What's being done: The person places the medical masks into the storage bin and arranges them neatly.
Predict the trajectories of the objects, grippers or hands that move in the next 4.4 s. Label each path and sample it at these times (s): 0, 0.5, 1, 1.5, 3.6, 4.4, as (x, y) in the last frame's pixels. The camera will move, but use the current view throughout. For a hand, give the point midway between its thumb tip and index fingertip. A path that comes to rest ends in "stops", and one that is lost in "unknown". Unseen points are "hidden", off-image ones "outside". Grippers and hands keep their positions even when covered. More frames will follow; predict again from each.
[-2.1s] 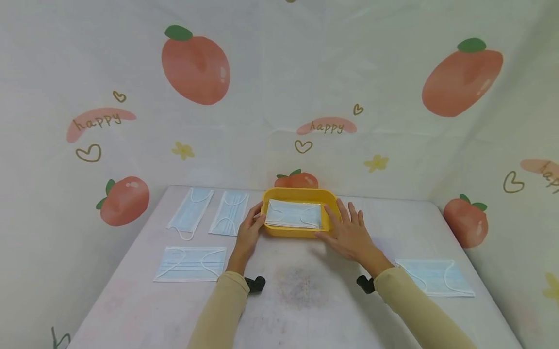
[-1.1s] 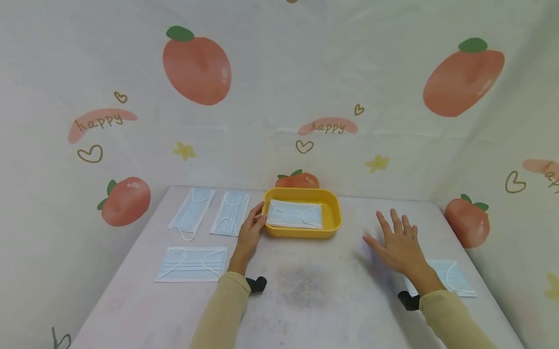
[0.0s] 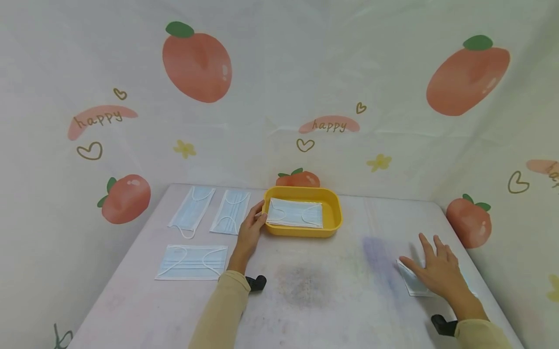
light blue medical mask: (418, 282) (418, 282) (436, 277) (432, 278) (418, 251) (395, 234)
right hand: (412, 247) (427, 259) (435, 264) (441, 271) (435, 237) (413, 218)

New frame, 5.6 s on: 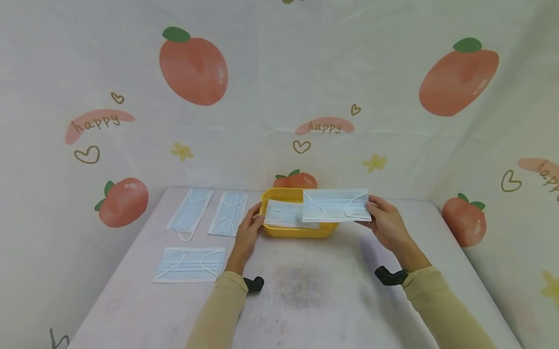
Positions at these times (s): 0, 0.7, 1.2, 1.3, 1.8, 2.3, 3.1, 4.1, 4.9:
light blue medical mask: (336, 206) (308, 201) (295, 201) (293, 202) (290, 205) (290, 208) (292, 213) stops
right hand: (364, 199) (333, 193) (318, 193) (315, 194) (310, 196) (306, 197) (295, 203) (316, 213) (328, 219)

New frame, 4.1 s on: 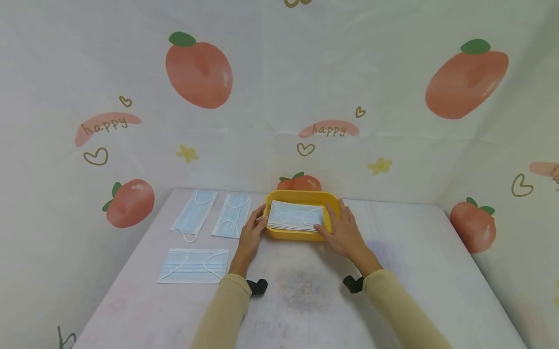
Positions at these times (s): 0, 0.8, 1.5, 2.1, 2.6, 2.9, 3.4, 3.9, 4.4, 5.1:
left hand: (263, 212) (263, 212) (264, 212) (263, 212) (257, 210) (245, 212) (231, 216) (228, 219) (221, 219) (218, 220)
right hand: (319, 216) (332, 222) (336, 223) stops

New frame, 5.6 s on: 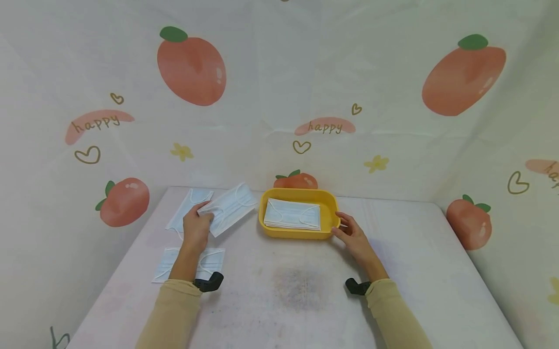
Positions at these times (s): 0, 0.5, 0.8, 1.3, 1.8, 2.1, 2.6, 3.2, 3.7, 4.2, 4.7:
light blue medical mask: (228, 209) (234, 198) (248, 198) (269, 197) (281, 201) (288, 204) (294, 206) (296, 211) stops
left hand: (207, 208) (210, 196) (223, 192) (246, 188) (260, 189) (267, 191) (273, 194) (273, 197) (271, 194) (277, 192) (271, 197)

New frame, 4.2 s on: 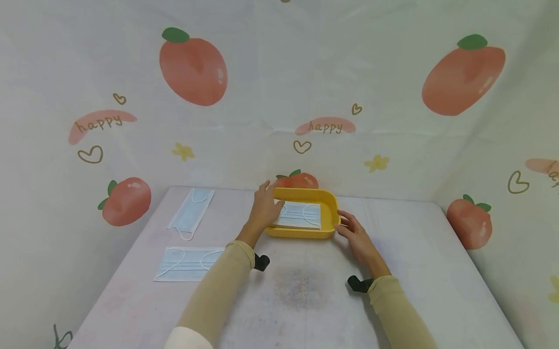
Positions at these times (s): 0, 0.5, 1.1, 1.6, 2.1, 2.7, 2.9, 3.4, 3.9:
left hand: (278, 191) (272, 196) (261, 201) (239, 202) (221, 205) (196, 207) (191, 210) (184, 213) (180, 218)

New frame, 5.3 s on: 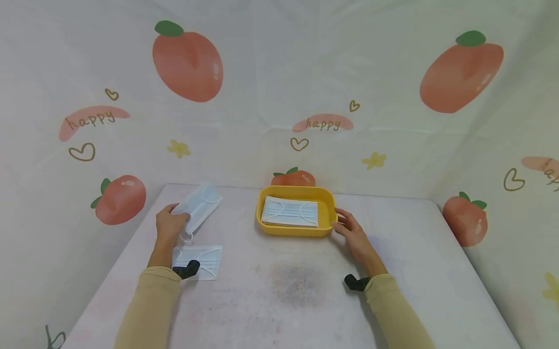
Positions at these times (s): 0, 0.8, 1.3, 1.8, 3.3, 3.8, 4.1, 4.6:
light blue medical mask: (197, 207) (212, 194) (228, 187) (248, 188) (290, 201) (292, 205) stops
left hand: (177, 211) (188, 191) (203, 183) (223, 182) (269, 191) (273, 193) (274, 193) (270, 185)

